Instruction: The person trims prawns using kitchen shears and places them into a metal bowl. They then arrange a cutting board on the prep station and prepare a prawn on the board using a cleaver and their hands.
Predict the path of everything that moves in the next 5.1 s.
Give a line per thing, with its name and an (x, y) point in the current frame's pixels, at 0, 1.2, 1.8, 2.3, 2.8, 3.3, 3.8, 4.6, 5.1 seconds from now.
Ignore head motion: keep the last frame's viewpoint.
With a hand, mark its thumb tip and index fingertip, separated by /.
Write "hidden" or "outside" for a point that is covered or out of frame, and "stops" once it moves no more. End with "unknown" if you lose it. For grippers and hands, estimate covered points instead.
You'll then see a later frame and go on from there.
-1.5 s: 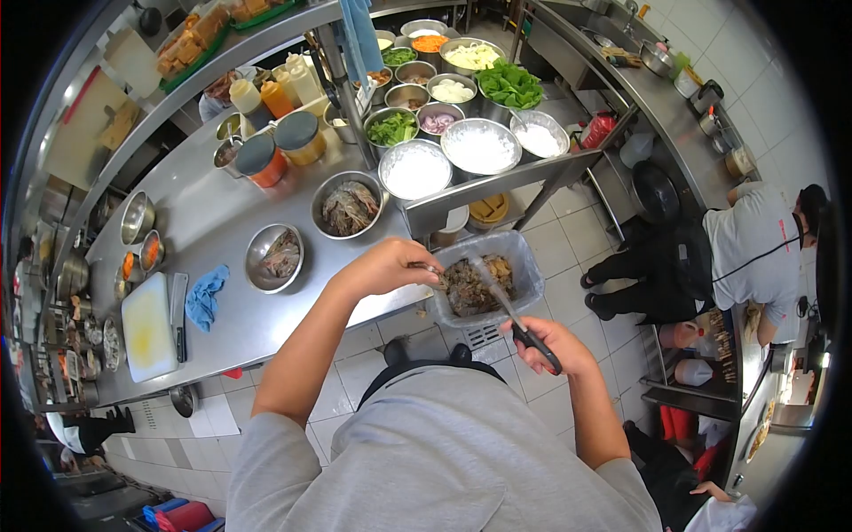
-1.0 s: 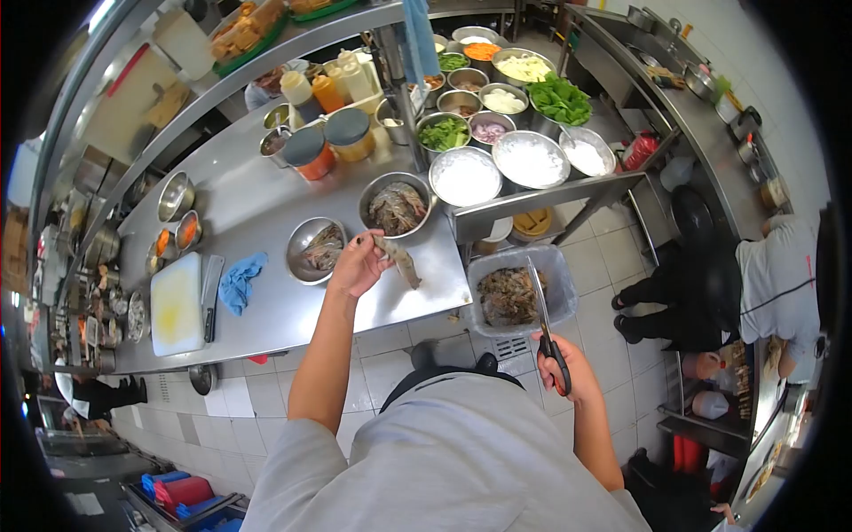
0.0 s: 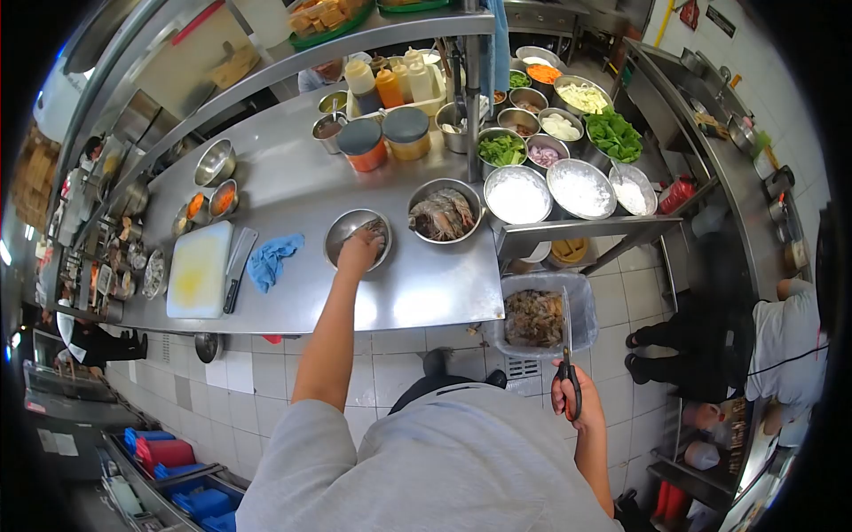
black-handled kitchen shears: (567, 358) (543, 347) (557, 307) (577, 304) (596, 348) (604, 348) (607, 350) (572, 375) (579, 372)
raw grey prawn: (369, 237) (366, 248) (527, 299) (541, 310) (551, 282) (568, 294) (554, 297) (526, 339) (534, 324)
left hand: (380, 239)/(374, 236) (362, 225)/(374, 227) (510, 285)/(523, 283) (535, 325)/(540, 308) (551, 291)/(548, 282) (568, 305)/(563, 297) (553, 309)/(558, 295) (540, 331)/(537, 337) (543, 319)/(541, 326)
right hand: (559, 382)/(554, 365) (535, 380)/(530, 352) (532, 328)/(544, 293) (561, 323)/(572, 288) (588, 375)/(608, 351) (597, 370)/(611, 352) (594, 380)/(613, 350) (562, 392)/(569, 374) (566, 385)/(572, 372)

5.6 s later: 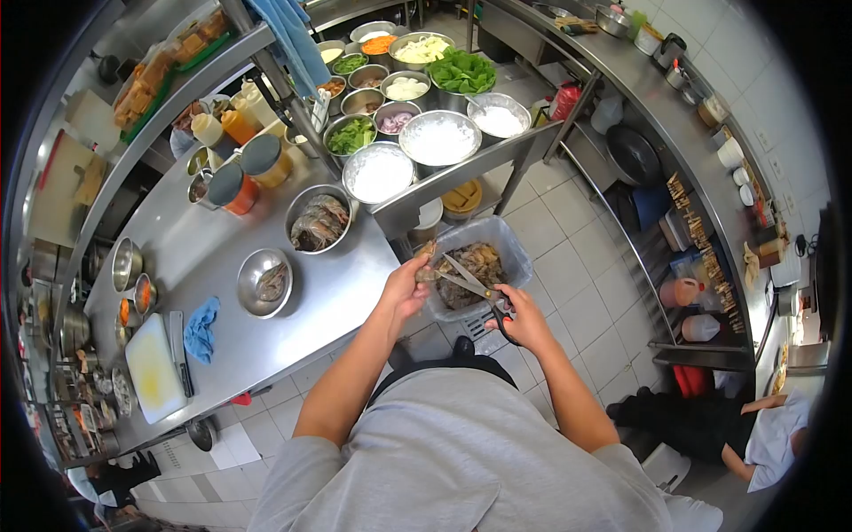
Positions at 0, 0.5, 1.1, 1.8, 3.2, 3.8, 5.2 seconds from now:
black-handled kitchen shears: (489, 295) (490, 301) (497, 299) (495, 300) (494, 330) (511, 310) (507, 303)
raw grey prawn: (425, 265) (425, 269) (429, 268) (433, 273) (438, 282) (437, 267) (420, 274)
left hand: (424, 255)/(425, 261) (426, 261)/(427, 268) (432, 262)/(430, 269) (432, 266)/(432, 271) (441, 275)/(439, 275) (437, 276)/(429, 263) (422, 281)/(428, 270)
right hand: (485, 327)/(497, 288) (490, 331)/(501, 295) (497, 329)/(510, 292) (492, 331)/(506, 291) (485, 346)/(489, 330) (512, 343)/(522, 305) (529, 336)/(524, 290)

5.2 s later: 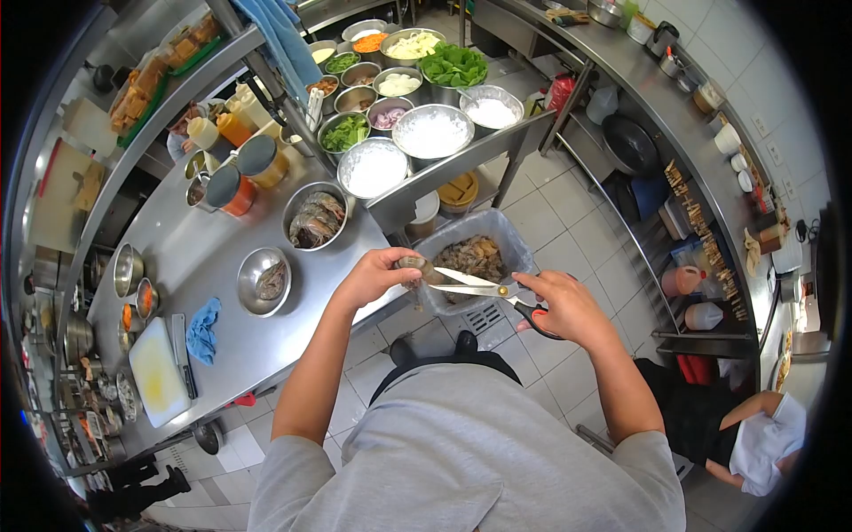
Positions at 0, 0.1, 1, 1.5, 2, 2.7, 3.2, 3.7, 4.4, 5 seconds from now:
black-handled kitchen shears: (503, 291) (503, 291) (499, 312) (497, 309) (493, 315) (497, 313) (498, 314) (498, 317) (492, 310) (491, 310)
left hand: (418, 272)/(423, 262) (420, 274)/(425, 265) (418, 284)/(428, 265) (419, 281)/(430, 261) (424, 287)/(431, 269) (427, 291)/(435, 267) (414, 275)/(423, 260) (421, 281)/(428, 265) stops
right hand: (527, 325)/(520, 279) (525, 324)/(519, 278) (515, 341)/(492, 322) (510, 346)/(489, 317) (509, 350)/(483, 327) (507, 343)/(487, 318) (513, 353)/(488, 324) (513, 352)/(488, 326) (507, 343)/(484, 319) (505, 344)/(483, 320)

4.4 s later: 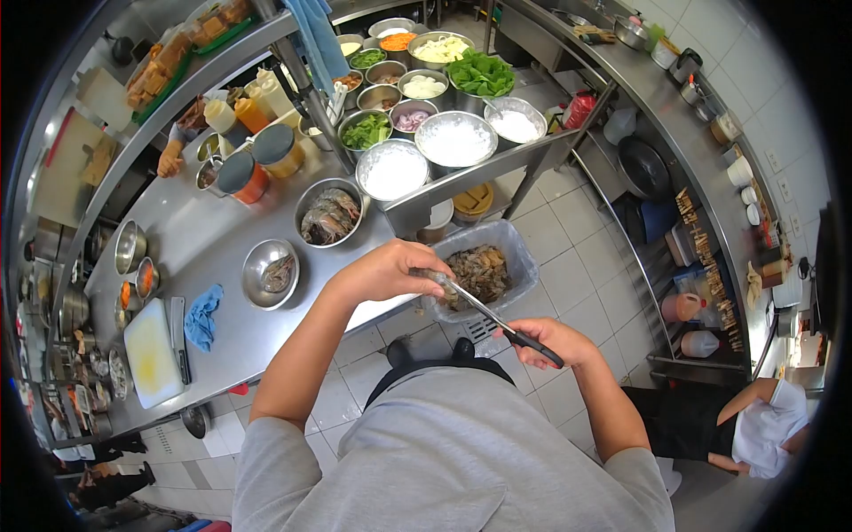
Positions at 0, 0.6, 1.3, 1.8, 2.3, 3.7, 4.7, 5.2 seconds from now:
black-handled kitchen shears: (503, 326) (503, 326) (502, 329) (503, 326) (500, 324) (501, 327) (498, 281) (462, 276)
left hand: (441, 299)/(452, 279) (439, 294)/(448, 277) (440, 300)/(450, 281) (430, 280)/(439, 269) (438, 286)/(446, 270) (440, 295)/(443, 280) (436, 278)/(444, 273) (436, 272)/(443, 268)
right hand: (515, 360)/(494, 334) (514, 361)/(493, 335) (513, 363)/(493, 334) (513, 361)/(490, 328) (513, 360)/(490, 330) (511, 359)/(493, 331) (484, 313)/(485, 274) (450, 306)/(456, 269)

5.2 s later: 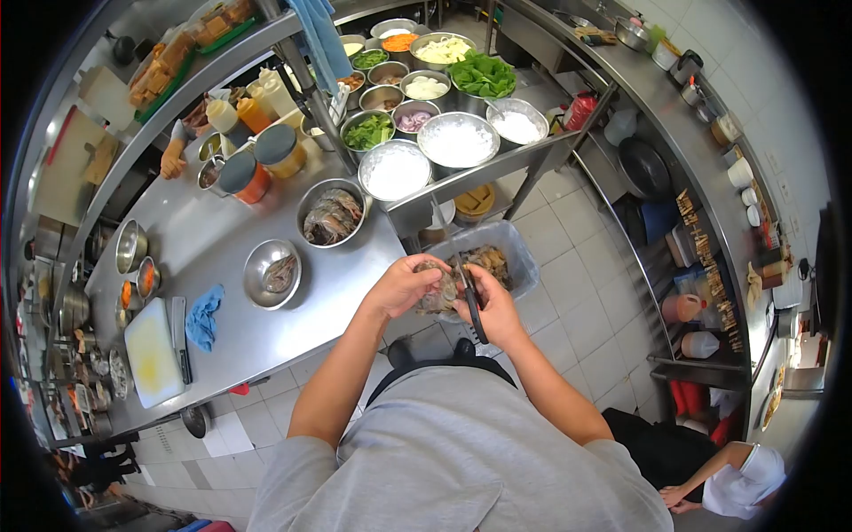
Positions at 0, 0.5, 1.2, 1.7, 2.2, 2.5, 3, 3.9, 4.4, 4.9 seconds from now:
black-handled kitchen shears: (465, 277) (475, 266) (455, 240) (470, 262) (507, 285) (499, 278) (491, 289) (529, 292) (558, 283) (555, 279)
raw grey prawn: (441, 285) (450, 276) (414, 275) (323, 210) (330, 205) (330, 205) (330, 205) hidden hidden hidden
raw grey prawn: (280, 274) (280, 274) (280, 274) (280, 274) (280, 274) (283, 273) (260, 266) (458, 249) (488, 225) (475, 239)
left hand: (438, 273)/(446, 268) (451, 282)/(460, 276) (400, 254)/(410, 251) (281, 203)/(288, 206) (258, 274)/(251, 263) (277, 279)/(267, 263) (262, 272)/(259, 265) (453, 262)/(455, 244) (490, 239)/(489, 227) (472, 252)/(478, 236)
right hand: (453, 306)/(459, 270) (459, 286)/(472, 255) (436, 254)/(439, 242) (451, 278)/(453, 266) (493, 292)/(495, 283) (483, 292)/(485, 279) (475, 312)/(481, 289) (537, 324)/(546, 289) (565, 317)/(573, 291) (552, 315)/(565, 278)

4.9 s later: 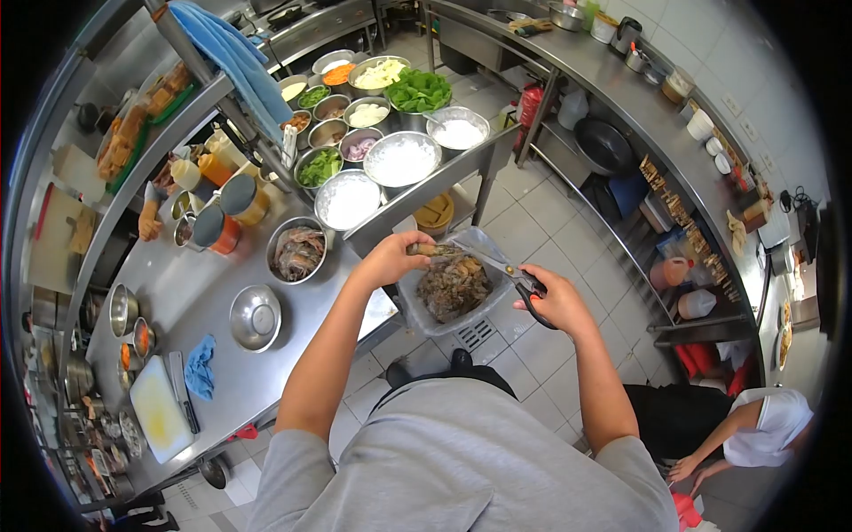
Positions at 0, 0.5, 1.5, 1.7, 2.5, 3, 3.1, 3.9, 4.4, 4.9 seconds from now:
black-handled kitchen shears: (513, 273) (498, 290) (479, 307) (479, 303) (480, 330) (481, 308) (479, 307) (472, 310) (484, 309) (473, 307)
raw grey prawn: (429, 250) (433, 274) (424, 282) (420, 279) (424, 283) (426, 278) (426, 279) (427, 281) (412, 281) (397, 284)
left hand: (427, 263)/(430, 247) (436, 284)/(443, 272) (424, 274)/(422, 266) (419, 269)/(419, 264) (430, 282)/(425, 275) (424, 290)/(420, 274) (425, 291)/(422, 274) (423, 294)/(422, 276) (413, 289)/(410, 275) (400, 293)/(403, 278)
right hand: (515, 307)/(523, 270) (502, 322)/(507, 284) (483, 342)/(491, 303) (481, 340)/(488, 297) (480, 354)/(484, 331) (479, 326)/(478, 318) (476, 323)/(473, 317) (471, 327)/(465, 323) (482, 337)/(488, 311) (487, 343)/(485, 300)

